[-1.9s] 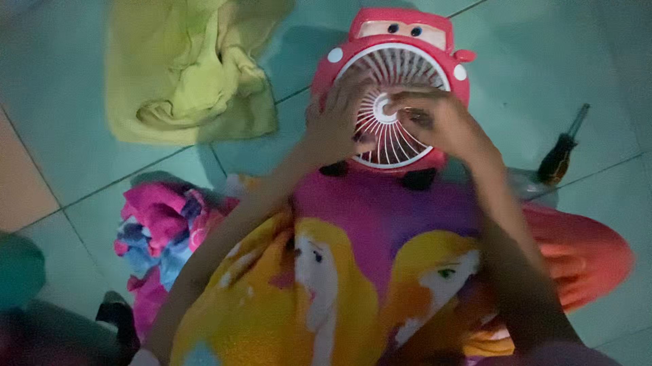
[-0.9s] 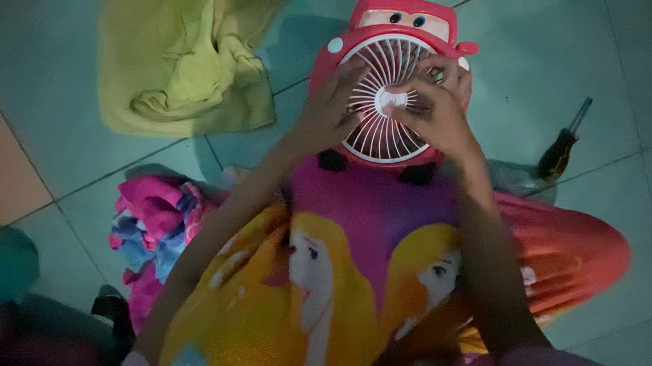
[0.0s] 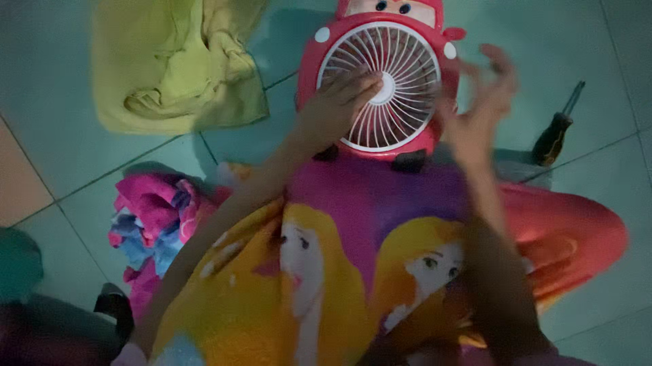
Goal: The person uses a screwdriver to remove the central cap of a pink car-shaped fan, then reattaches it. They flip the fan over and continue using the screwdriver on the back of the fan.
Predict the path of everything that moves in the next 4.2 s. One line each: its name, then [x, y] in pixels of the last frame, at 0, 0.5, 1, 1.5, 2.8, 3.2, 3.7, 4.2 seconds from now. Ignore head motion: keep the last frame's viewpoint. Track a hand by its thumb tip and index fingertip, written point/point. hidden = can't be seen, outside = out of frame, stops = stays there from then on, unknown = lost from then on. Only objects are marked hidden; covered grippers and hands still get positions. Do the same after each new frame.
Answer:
small red round cap: hidden hidden [451, 107] [451, 111] [489, 100] [486, 98] [484, 96] hidden
left hand: [365, 106]/[381, 81] [373, 121]/[382, 90] [365, 114]/[374, 92] [371, 115]/[377, 92] [365, 106]/[374, 93] [369, 100]/[376, 82] [374, 115]/[374, 92] [376, 110]/[371, 92]
right hand: [443, 85]/[452, 72] [451, 120]/[456, 104] [465, 111]/[475, 95] [458, 125]/[480, 95] [479, 109]/[497, 90] [476, 107]/[494, 89] [473, 103]/[500, 79] [474, 89]/[474, 73]

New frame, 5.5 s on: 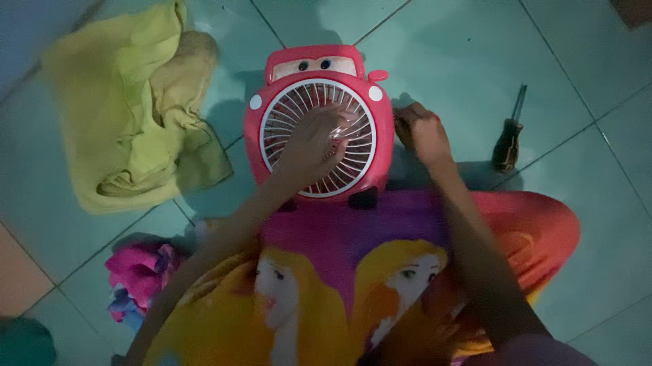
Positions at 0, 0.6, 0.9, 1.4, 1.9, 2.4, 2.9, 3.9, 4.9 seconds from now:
black and orange screwdriver: [510, 135] [510, 135] [510, 135] [510, 135] [510, 135] [510, 135] [510, 135] [498, 98] [402, 158]
left hand: [343, 141]/[347, 122] [354, 145]/[356, 124] [384, 164]/[382, 121] [395, 152]/[397, 135] [366, 126]/[361, 120] [359, 124]/[358, 117] [357, 134]/[353, 124] [344, 140]/[344, 130] [340, 144]/[348, 138]
right hand: [396, 123]/[393, 114] [406, 114]/[409, 113] [424, 127]/[422, 135] [408, 134]/[404, 143] [489, 49]/[490, 42] [480, 44]/[479, 34] [447, 111]/[447, 101] [492, 118]/[495, 116] [394, 161]/[407, 157]

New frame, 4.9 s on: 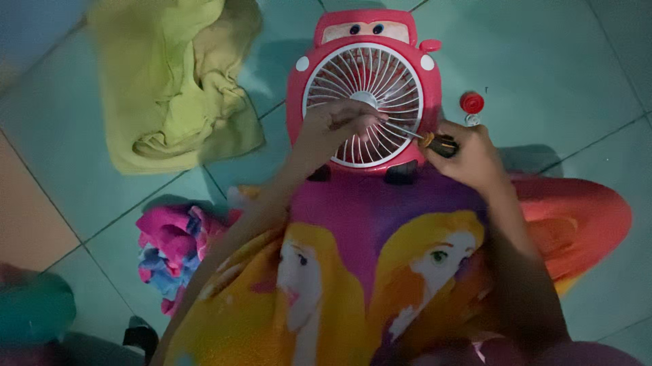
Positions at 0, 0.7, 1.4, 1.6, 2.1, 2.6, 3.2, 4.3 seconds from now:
black and orange screwdriver: [432, 141] [429, 142] [432, 140] [447, 138] [466, 113] [452, 64] [561, 70] [603, 113]
left hand: [368, 120]/[377, 115] [368, 121]/[375, 118] [370, 118]/[374, 105] [369, 135]/[376, 105] [338, 119]/[321, 115] [381, 132]/[367, 86] [382, 130]/[367, 78] [471, 117]/[477, 110]
right hand: [424, 144]/[438, 141] [421, 153]/[428, 144] [424, 155]/[431, 145] [436, 154]/[447, 146] [479, 128]/[488, 105] [478, 33]/[470, 59] [618, 59]/[595, 64] outside/[624, 112]

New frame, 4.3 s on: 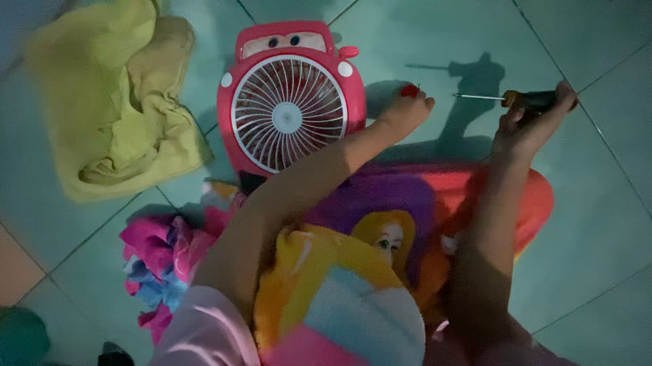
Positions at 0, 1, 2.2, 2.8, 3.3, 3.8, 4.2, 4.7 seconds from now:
black and orange screwdriver: [520, 100] [453, 98] [407, 71] [375, 56] [353, 56] [282, 79] [266, 69] [259, 76]
left hand: [416, 111]/[421, 104] [289, 108]/[282, 98] [299, 119]/[292, 110] [296, 115]/[284, 96] [294, 114]/[283, 96] [292, 114]/[279, 100] [296, 114]/[278, 86] [296, 115]/[282, 85]
right hand: [572, 91]/[546, 97] [487, 76]/[469, 116] [441, 49]/[427, 88] [388, 29]/[401, 36] [358, 28]/[369, 43] [268, 92]/[267, 65] [281, 68]/[262, 43] [259, 56]/[253, 44]

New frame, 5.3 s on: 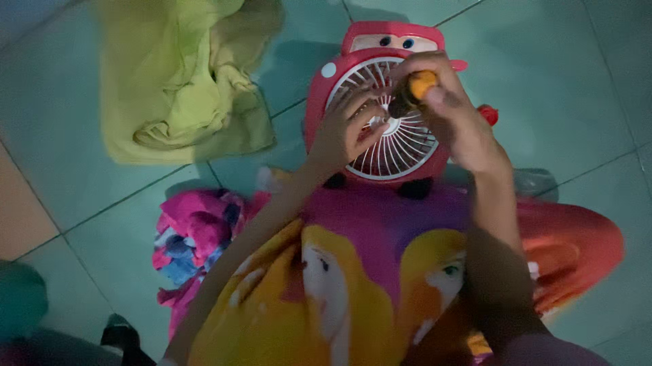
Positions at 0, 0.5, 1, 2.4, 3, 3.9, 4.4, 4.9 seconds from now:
black and orange screwdriver: [410, 96] [411, 97] [411, 100] [398, 106] [415, 101] [406, 106] [414, 109] [418, 115]
left hand: [383, 129]/[378, 115] [383, 133]/[379, 115] [384, 133]/[379, 118] [382, 133]/[378, 115] [384, 134]/[380, 119] [332, 99]/[313, 69] [334, 105]/[325, 80] [335, 107]/[328, 79]
right hand: [427, 98]/[405, 69] [412, 83]/[415, 71] [394, 106]/[431, 77] [384, 119]/[401, 88] [434, 86]/[415, 80] [403, 113]/[403, 90] [432, 106]/[420, 88] [400, 113]/[434, 92]

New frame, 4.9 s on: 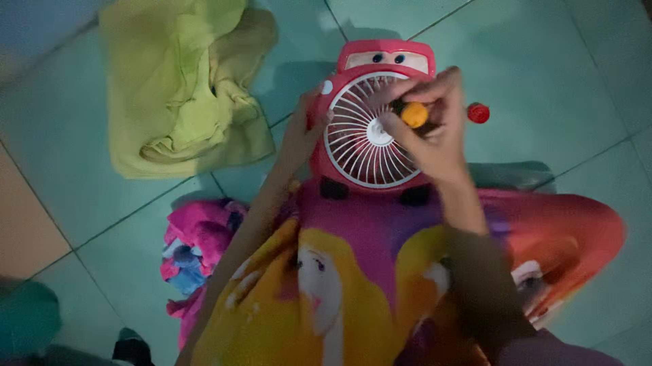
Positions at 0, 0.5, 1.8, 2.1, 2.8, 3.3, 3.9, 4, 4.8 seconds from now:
black and orange screwdriver: [405, 117] [400, 107] [393, 110] [386, 125] [401, 108] [402, 116] [419, 116] [418, 121] [413, 117]
left hand: [329, 113]/[321, 87] [368, 135]/[352, 90] [386, 143]/[378, 110] [385, 142]/[379, 111] [380, 144]/[376, 128] stops
right hand: [388, 116]/[419, 94] [403, 111]/[400, 87] [405, 113]/[386, 93] [386, 143]/[387, 113] [402, 105]/[394, 87] [412, 101]/[413, 87] [405, 113]/[434, 91] [402, 113]/[431, 92] [426, 117]/[411, 96]

